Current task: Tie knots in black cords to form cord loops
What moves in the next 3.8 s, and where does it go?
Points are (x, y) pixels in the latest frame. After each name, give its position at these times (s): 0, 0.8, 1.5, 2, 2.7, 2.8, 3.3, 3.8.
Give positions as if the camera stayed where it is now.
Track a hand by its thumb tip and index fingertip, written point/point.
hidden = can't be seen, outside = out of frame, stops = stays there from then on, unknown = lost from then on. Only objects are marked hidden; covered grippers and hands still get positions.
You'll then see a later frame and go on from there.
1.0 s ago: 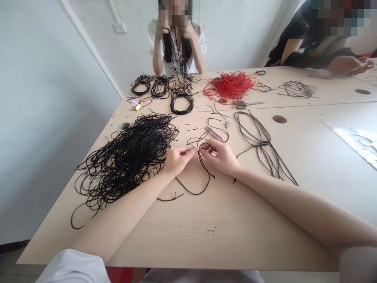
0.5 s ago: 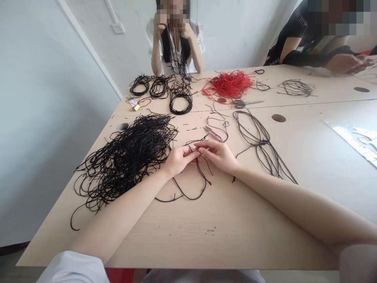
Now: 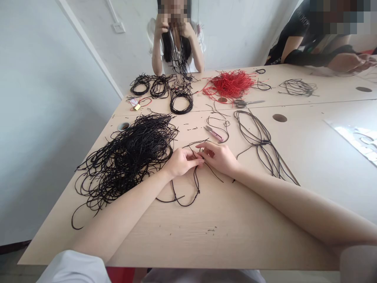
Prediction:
left hand: (205, 161)/(203, 162) (196, 147)/(196, 150) (197, 149)/(198, 151) (197, 147)/(198, 148) (197, 147)/(198, 149) (196, 147)/(199, 149) (200, 153)/(201, 154) (203, 156)/(202, 159)
right hand: (201, 152)/(196, 147) (209, 146)/(204, 145) (204, 153)/(199, 153) (204, 151)/(200, 152) (207, 148)/(204, 149) (207, 147)/(203, 148) (208, 146)/(203, 146) (208, 146)/(200, 144)

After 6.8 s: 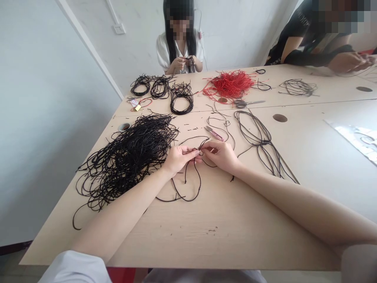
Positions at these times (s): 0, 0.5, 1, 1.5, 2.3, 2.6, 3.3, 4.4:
left hand: (201, 152)/(201, 153) (203, 155)/(202, 157) (203, 156)/(202, 157) (203, 156)/(203, 156) (199, 150)/(200, 152) (200, 150)/(203, 152) (188, 141)/(193, 147) (201, 154)/(201, 154)
right hand: (205, 150)/(201, 151) (206, 149)/(200, 149) (205, 150)/(200, 151) (206, 149)/(202, 151) (204, 153)/(198, 142) (199, 152)/(195, 149) (202, 147)/(204, 152) (200, 151)/(200, 153)

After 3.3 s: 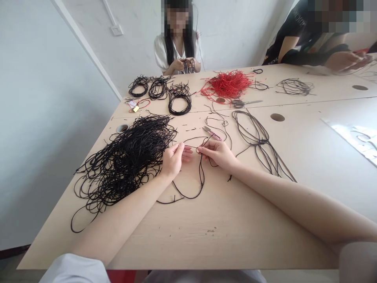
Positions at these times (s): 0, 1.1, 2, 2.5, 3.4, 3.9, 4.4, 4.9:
left hand: (185, 142)/(191, 148) (199, 155)/(199, 155) (195, 151)/(191, 153) (195, 151)/(188, 147) (199, 155)/(193, 150) (201, 156)/(201, 153) (199, 154)/(200, 153) (197, 151)/(197, 152)
right hand: (199, 148)/(202, 153) (198, 152)/(198, 153) (203, 141)/(207, 146) (204, 142)/(206, 147) (199, 149)/(201, 156) (200, 147)/(201, 154) (200, 147)/(203, 154) (200, 151)/(198, 152)

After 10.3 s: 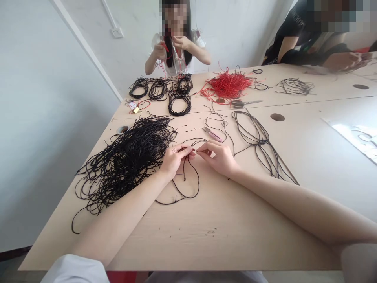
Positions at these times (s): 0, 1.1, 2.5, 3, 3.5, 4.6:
left hand: (193, 147)/(194, 149) (196, 150)/(195, 151) (197, 151)/(199, 151) (196, 153)/(198, 152) (195, 155)/(196, 154) (194, 150)/(187, 141)
right hand: (200, 152)/(197, 154) (204, 149)/(200, 149) (199, 149)/(196, 152) (199, 149)/(202, 154) (201, 148)/(204, 154) (203, 145)/(204, 150)

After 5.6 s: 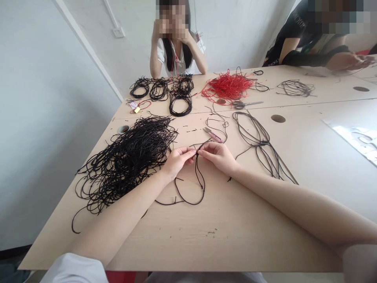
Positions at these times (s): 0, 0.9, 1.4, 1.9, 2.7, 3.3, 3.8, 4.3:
left hand: (197, 150)/(198, 156) (197, 153)/(198, 156) (196, 152)/(197, 155) (202, 160)/(199, 163) (199, 154)/(198, 157) (195, 149)/(195, 152) (198, 153)/(196, 153) (194, 149)/(193, 149)

